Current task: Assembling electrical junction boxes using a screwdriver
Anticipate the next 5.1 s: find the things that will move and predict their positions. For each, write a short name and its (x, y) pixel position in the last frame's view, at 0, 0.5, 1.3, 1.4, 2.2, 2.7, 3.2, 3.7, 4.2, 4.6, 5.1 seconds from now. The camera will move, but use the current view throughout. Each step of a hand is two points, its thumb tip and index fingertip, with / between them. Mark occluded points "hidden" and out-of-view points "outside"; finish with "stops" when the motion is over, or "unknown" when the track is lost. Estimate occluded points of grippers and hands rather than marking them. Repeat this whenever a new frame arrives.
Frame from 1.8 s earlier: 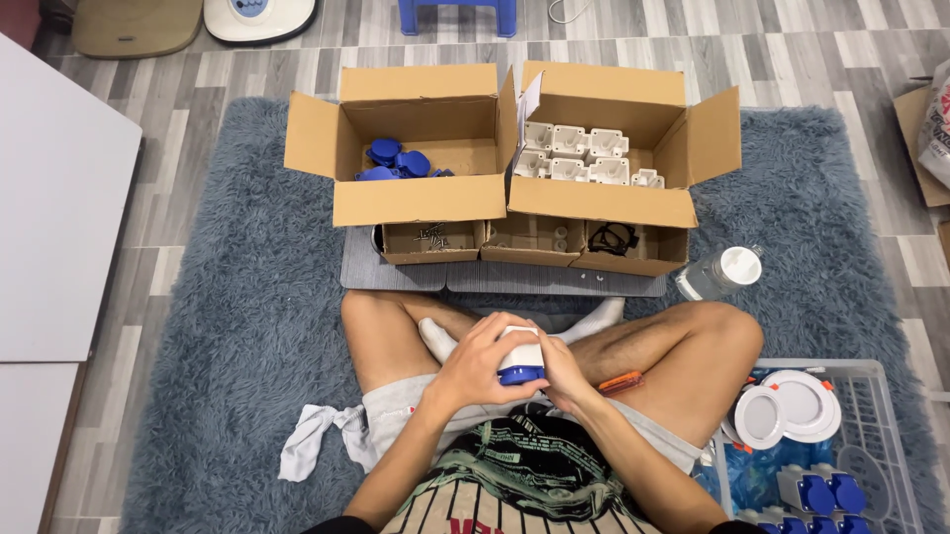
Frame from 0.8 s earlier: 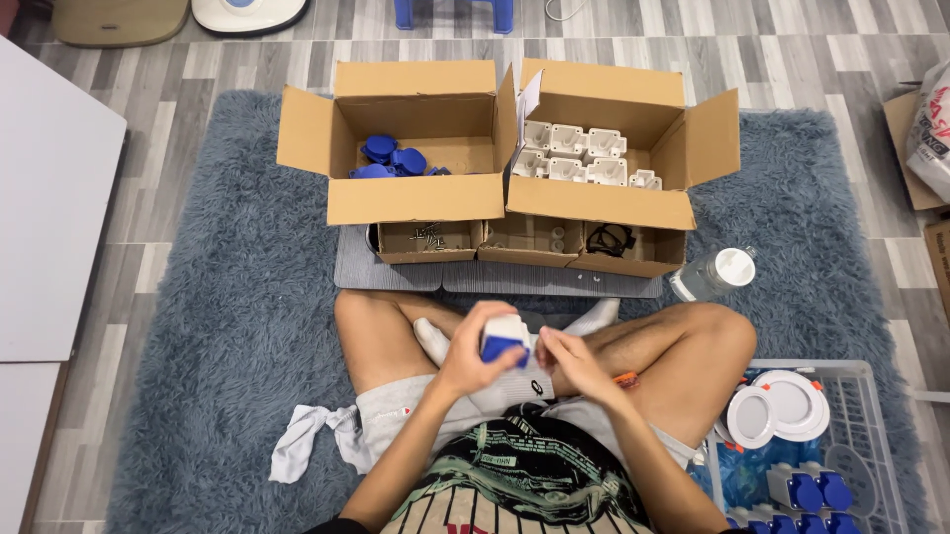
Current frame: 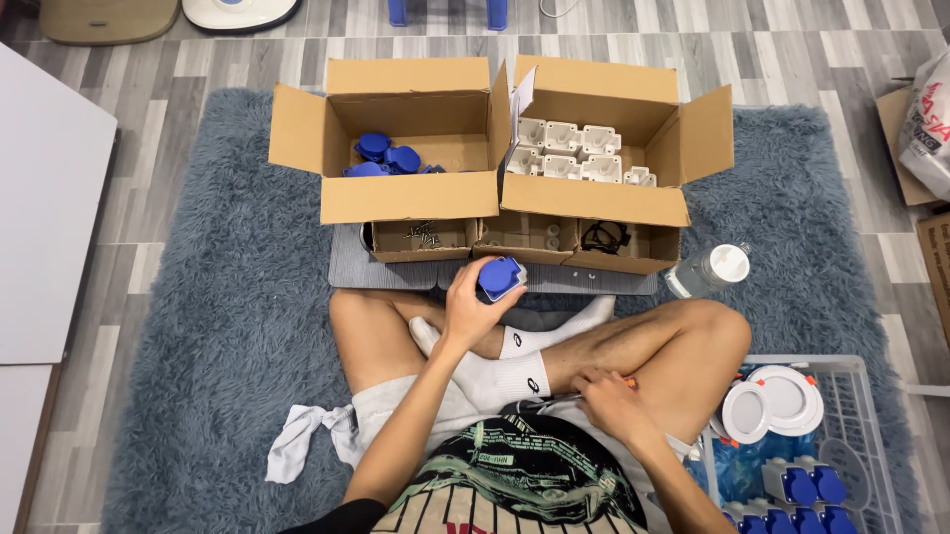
orange-handled screwdriver: (626, 383) (598, 402) (493, 247) (475, 233) (453, 217) (524, 235) (547, 255) (561, 260) (573, 264) (585, 257) (582, 212)
small metal screw: hidden hidden hidden hidden hidden (447, 232) (455, 259) (463, 270) (472, 284) (493, 294) (527, 259)
left hand: (521, 293)/(496, 261) (524, 293)/(498, 263) (528, 299)/(499, 263) (526, 299)/(497, 262) (517, 300)/(486, 261) (440, 255)/(426, 232) (457, 269)/(454, 252) (463, 274)/(458, 266) (476, 291)/(469, 284) (495, 303)/(491, 294) (524, 299)/(506, 261)
right hand: (581, 405)/(578, 389) (598, 415)/(598, 399) (545, 280)/(575, 258) (526, 260)/(555, 240) (490, 237)/(506, 223) (576, 245)/(606, 233) (602, 256)/(632, 244) (615, 260)/(647, 245) (623, 263)/(657, 239) (630, 261)/(673, 213) (615, 214)/(657, 163)

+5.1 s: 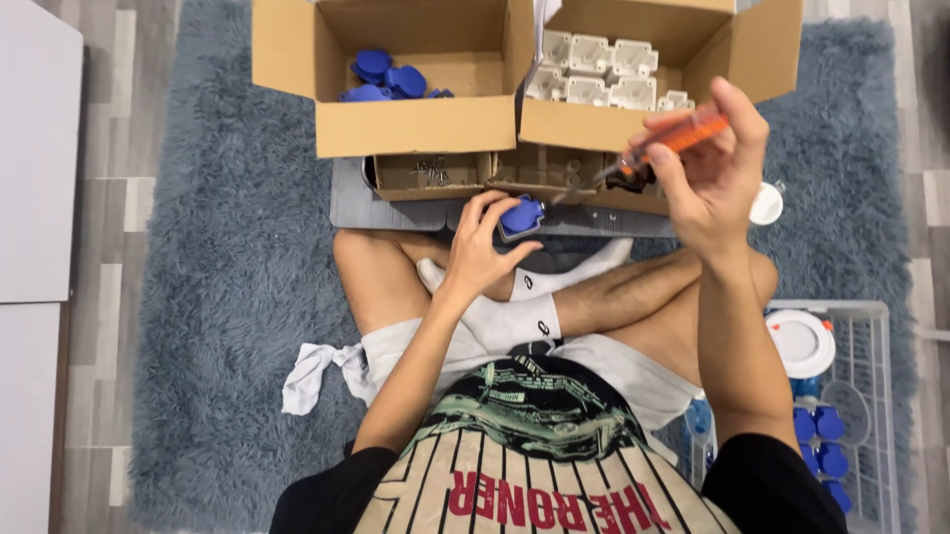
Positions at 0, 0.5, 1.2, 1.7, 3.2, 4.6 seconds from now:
orange-handled screwdriver: (631, 160) (593, 149) (568, 153) (558, 170) (557, 177) (550, 180)
right hand: (652, 153)/(715, 90) (599, 148)/(629, 81) (539, 155)/(553, 88) (560, 179)/(541, 116) (559, 187)/(533, 126) (557, 189)/(525, 128)

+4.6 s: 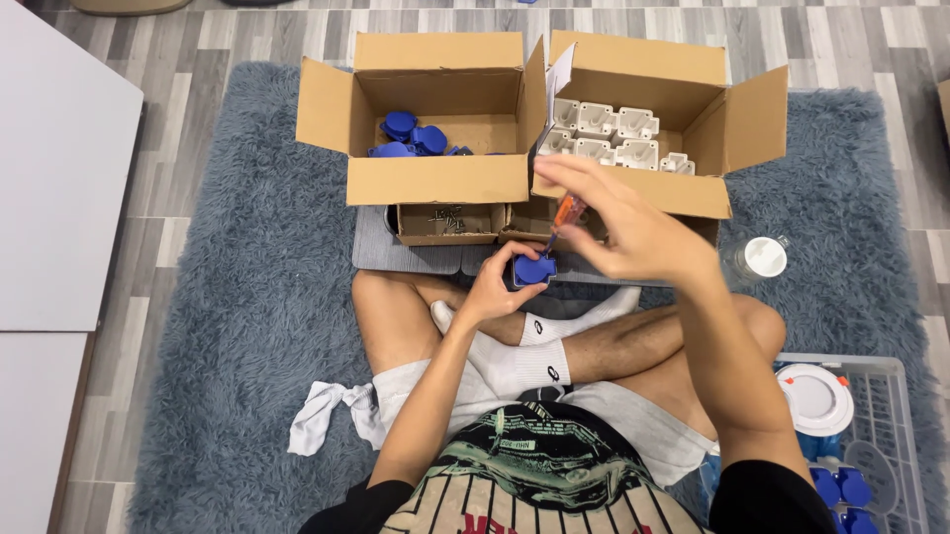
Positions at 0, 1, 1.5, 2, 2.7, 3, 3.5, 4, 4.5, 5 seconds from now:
right hand: (569, 227)/(540, 172) (570, 233)/(540, 179) (548, 226)/(536, 172) (549, 221)/(543, 179) (559, 227)/(548, 178) (543, 221)/(540, 171) (552, 226)/(544, 181) (574, 232)/(541, 185) (549, 221)/(538, 173) (552, 215)/(550, 175)

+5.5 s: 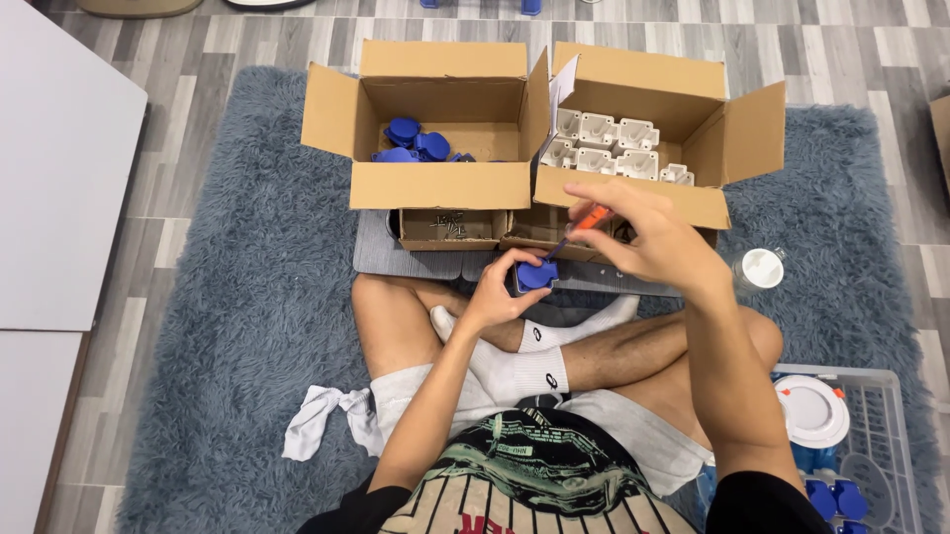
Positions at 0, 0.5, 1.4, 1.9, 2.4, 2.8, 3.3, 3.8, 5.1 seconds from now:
orange-handled screwdriver: (580, 227) (576, 234) (555, 215) (516, 211) (580, 229) (582, 241) (596, 236) (600, 237) (649, 236)
small metal screw: hidden hidden hidden hidden (474, 216) (469, 235) (481, 223) (479, 232) (557, 270)
left hand: (547, 294)/(539, 267) (549, 294)/(540, 267) (545, 302)/(545, 263) (547, 286)/(531, 253) (501, 258)/(491, 242) (477, 237)/(476, 223) (463, 218)/(467, 212) (468, 238)/(468, 231) (544, 301)/(530, 256)
right hand: (576, 235)/(565, 185) (570, 241)/(555, 192) (551, 216)/(592, 186) (510, 215)/(533, 200) (603, 230)/(641, 220) (614, 240)/(651, 229) (627, 235)/(666, 226) (647, 236)/(678, 228) (665, 232)/(733, 180)

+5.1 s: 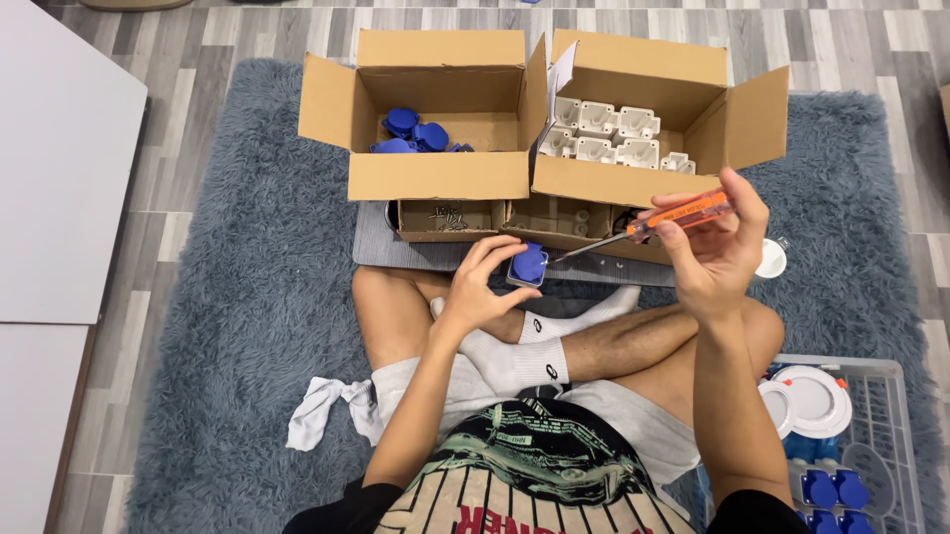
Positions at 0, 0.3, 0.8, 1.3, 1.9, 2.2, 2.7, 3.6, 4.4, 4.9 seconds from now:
orange-handled screwdriver: (646, 227) (639, 223) (631, 219) (626, 214) (620, 206) (609, 206) (579, 211) (583, 209) (582, 210) (577, 213)
small metal screw: (552, 261) (554, 255) (552, 253) (552, 250) (550, 242) (549, 242) hidden hidden hidden hidden
right hand: (662, 222)/(732, 169) (652, 219)/(714, 163) (640, 215)/(695, 158) (636, 210)/(688, 153) (627, 204)/(670, 151) (612, 209)/(646, 154) (571, 215)/(579, 160) (561, 204)/(574, 155) (556, 206)/(571, 159) (576, 221)/(562, 162)

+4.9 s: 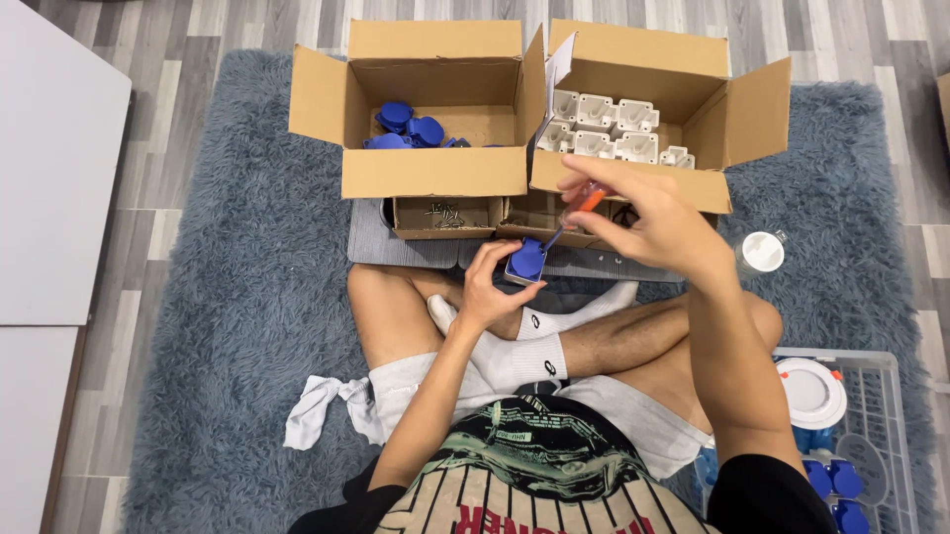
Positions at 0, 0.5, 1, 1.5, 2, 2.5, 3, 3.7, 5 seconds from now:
orange-handled screwdriver: (576, 211) (570, 219) (570, 215) (567, 221) (569, 214) (572, 217) (565, 221) (589, 216) (602, 240)
right hand: (575, 218)/(561, 159) (572, 223)/(550, 169) (548, 211)/(552, 168) (575, 230)/(545, 183) (547, 213)/(546, 163) (558, 227)/(550, 177) (568, 235)/(549, 187) (581, 217)/(619, 162) (641, 239)/(675, 229)

